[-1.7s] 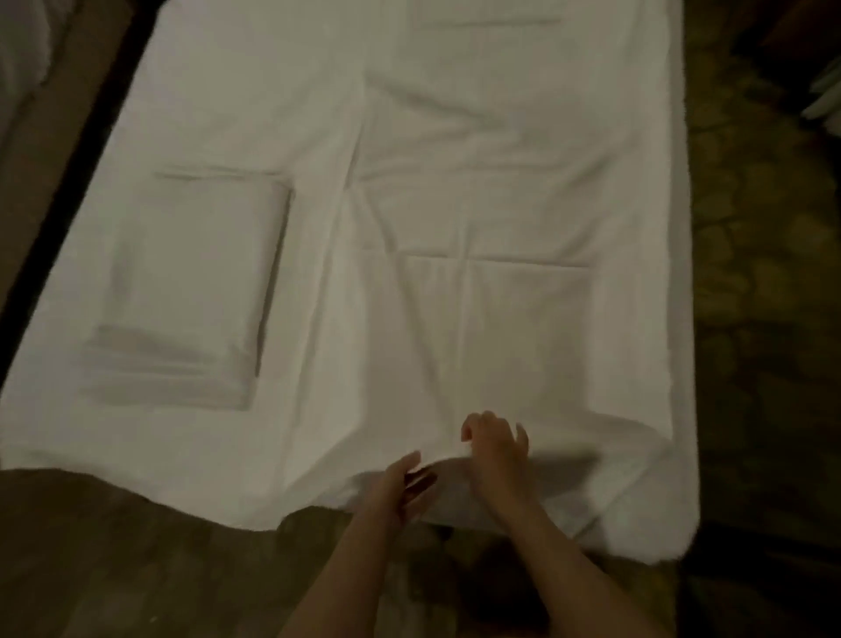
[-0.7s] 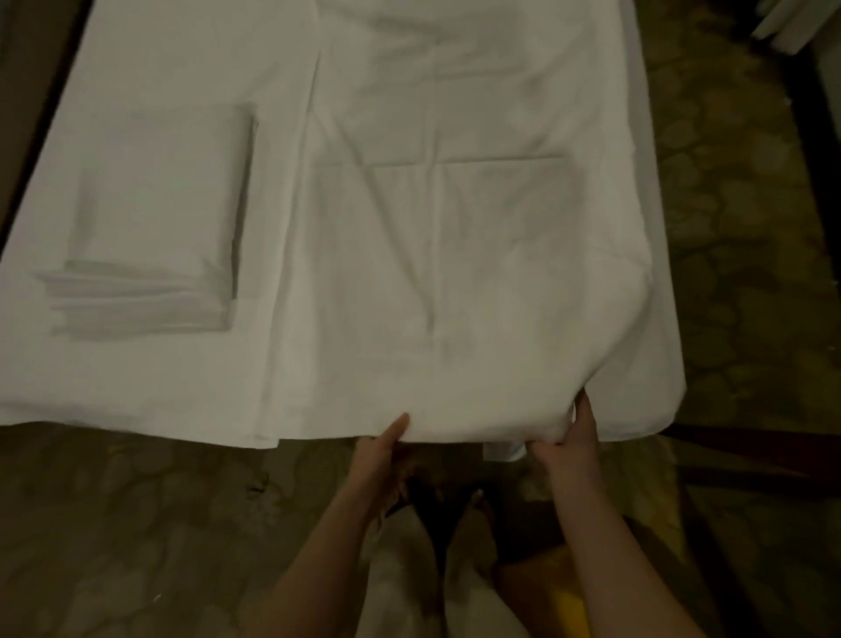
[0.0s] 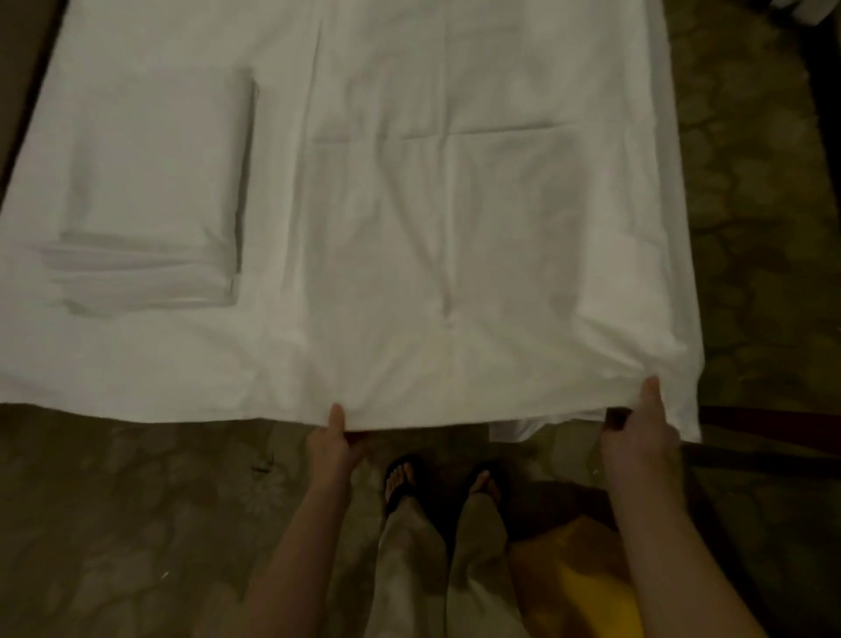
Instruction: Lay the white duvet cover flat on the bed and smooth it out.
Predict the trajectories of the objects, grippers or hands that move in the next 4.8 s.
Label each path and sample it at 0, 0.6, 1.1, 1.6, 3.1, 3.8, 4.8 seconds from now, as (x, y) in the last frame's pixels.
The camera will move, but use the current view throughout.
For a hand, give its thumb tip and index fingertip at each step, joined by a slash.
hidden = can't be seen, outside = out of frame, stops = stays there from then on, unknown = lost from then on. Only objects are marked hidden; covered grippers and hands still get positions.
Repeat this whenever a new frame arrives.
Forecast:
white duvet cover: (381, 204) (404, 201) (412, 204) (393, 211) (286, 121) stops
stack of folded white linen: (155, 191) (155, 191) (155, 191) (155, 191) (178, 202) (186, 200) (442, 208)
left hand: (336, 409)/(348, 419) (347, 417)/(360, 421) (365, 412)/(370, 419) (391, 426)/(402, 439) (102, 193)/(72, 197) (96, 178)/(93, 184) (337, 165)/(334, 171)
right hand: (625, 405)/(649, 404) (663, 401)/(663, 402) unknown

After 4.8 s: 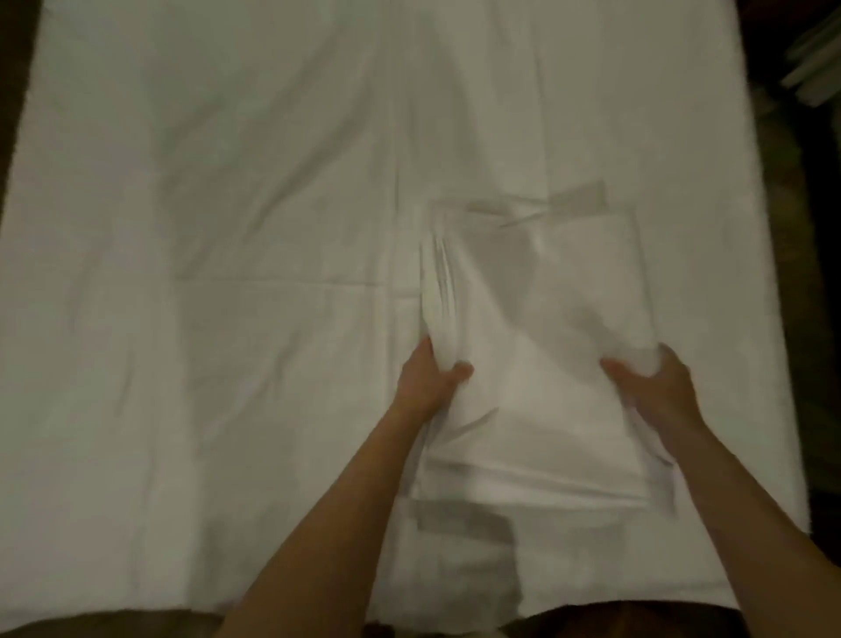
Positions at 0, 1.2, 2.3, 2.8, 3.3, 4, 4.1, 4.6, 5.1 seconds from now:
white duvet cover: (388, 263) (203, 287) (407, 172) (562, 180) stops
stack of folded white linen: (541, 355) (520, 349) (520, 349) (520, 349) (507, 353) (549, 322) (534, 307) (140, 348) (131, 397)
left hand: (476, 364)/(445, 339) outside (457, 411)/(454, 397) (512, 353)/(497, 320) (476, 334)/(431, 348) (467, 339)/(447, 293) (413, 313)/(405, 254) outside (64, 409)/(21, 359)
right hand: (604, 360)/(632, 350) (25, 450)/(52, 412) (393, 311)/(403, 322) (583, 341)/(606, 322) (587, 336)/(606, 343) (628, 319)/(640, 303) (613, 291)/(624, 273) (147, 327)/(206, 311) (243, 370)/(261, 355)

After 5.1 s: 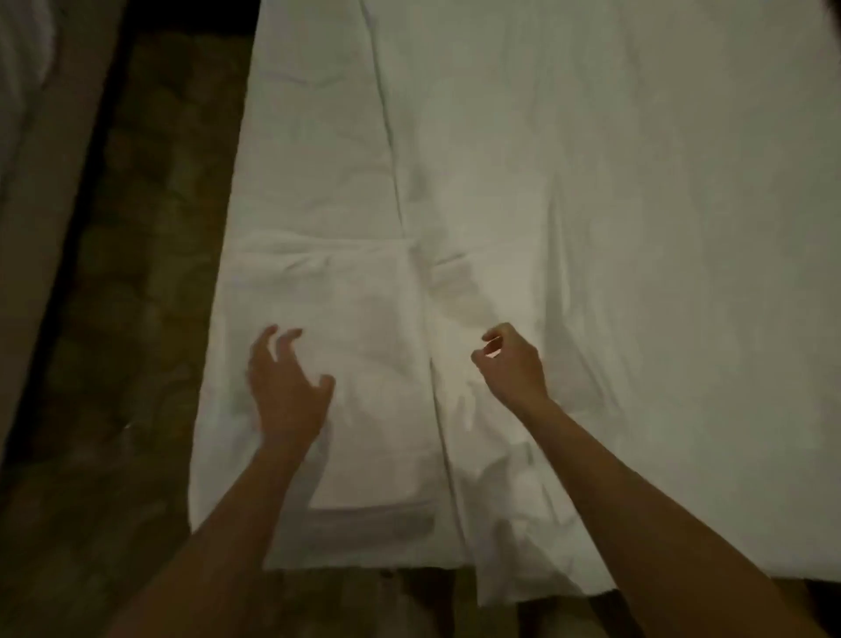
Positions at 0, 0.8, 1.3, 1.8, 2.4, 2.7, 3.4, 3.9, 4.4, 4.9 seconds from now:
white duvet cover: (618, 263) outside outside outside outside outside outside outside outside outside
left hand: (327, 380)/(297, 336) (731, 489)/(717, 490) outside outside outside outside (747, 533)/(761, 539) (627, 582)/(605, 572) (617, 603)/(594, 564) (631, 605)/(616, 575)
right hand: (476, 351)/(484, 339) (699, 448)/(684, 430) (825, 421)/outside outside outside outside outside (762, 599)/(760, 601) (653, 591)/(642, 589) (758, 575)/(753, 589)

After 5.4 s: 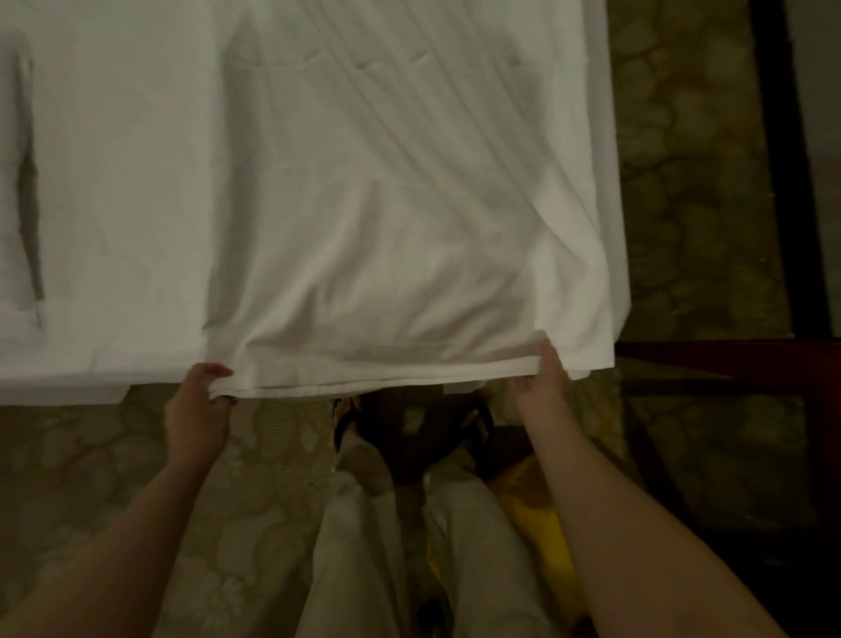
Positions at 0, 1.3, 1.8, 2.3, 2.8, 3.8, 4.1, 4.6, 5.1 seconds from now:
white duvet cover: (407, 191) (404, 140) outside outside outside outside outside outside outside
left hand: (226, 398)/(226, 376) (263, 397)/(253, 403) (482, 130)/(463, 148) unknown
right hand: (531, 327)/(536, 343) (577, 376)/(593, 388) outside outside unknown

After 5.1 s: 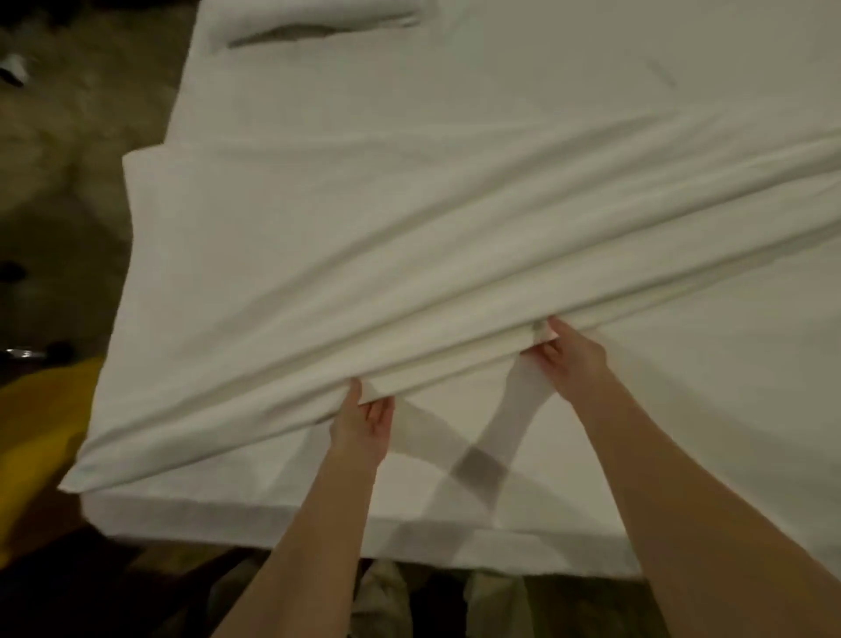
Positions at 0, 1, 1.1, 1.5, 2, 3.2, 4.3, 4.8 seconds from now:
white duvet cover: (499, 309) (478, 329) (490, 334) (595, 333) (733, 332) outside outside outside
left hand: (364, 377)/(374, 378) (314, 491)/(320, 492) (364, 501)/(366, 497) (609, 484)/(604, 480) (743, 427)/(705, 424) outside outside outside
right hand: (537, 326)/(540, 328) (587, 497)/(594, 497) (591, 492)/(599, 495) (696, 445)/(690, 449) outside outside outside outside

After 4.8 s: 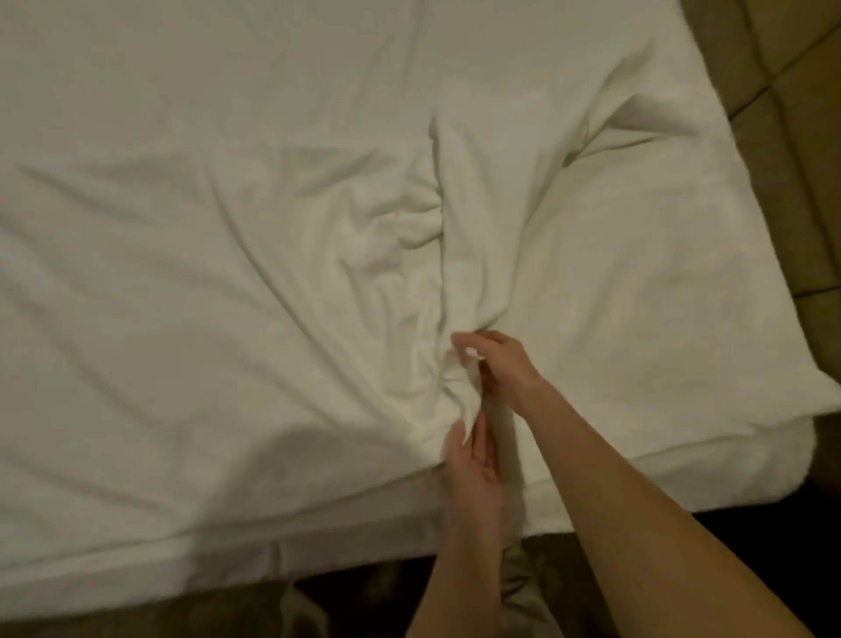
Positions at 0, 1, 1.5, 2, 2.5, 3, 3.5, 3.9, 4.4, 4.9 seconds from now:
white duvet cover: (355, 309) (460, 330) (532, 290) (539, 283) (589, 286) (529, 273) (525, 253) (501, 260) (502, 280) (516, 268)
left hand: (464, 429)/(478, 418) (601, 436)/(636, 447) (658, 252)/(615, 243) (718, 303)/(722, 278) (646, 149)/(650, 105) (473, 149)/(462, 149) (440, 109)/(426, 108) (387, 108)/(379, 113) (617, 297)/(591, 258) (632, 445)/(650, 397)
right hand: (452, 339)/(461, 341) (624, 276)/(630, 286) (781, 281)/(737, 284) (804, 421)/(805, 435) (744, 263)/(754, 255) (688, 77)/(696, 109) (701, 82)/(716, 105) (706, 90)/(724, 95) (664, 231)/(686, 209) (779, 391)/(803, 425)

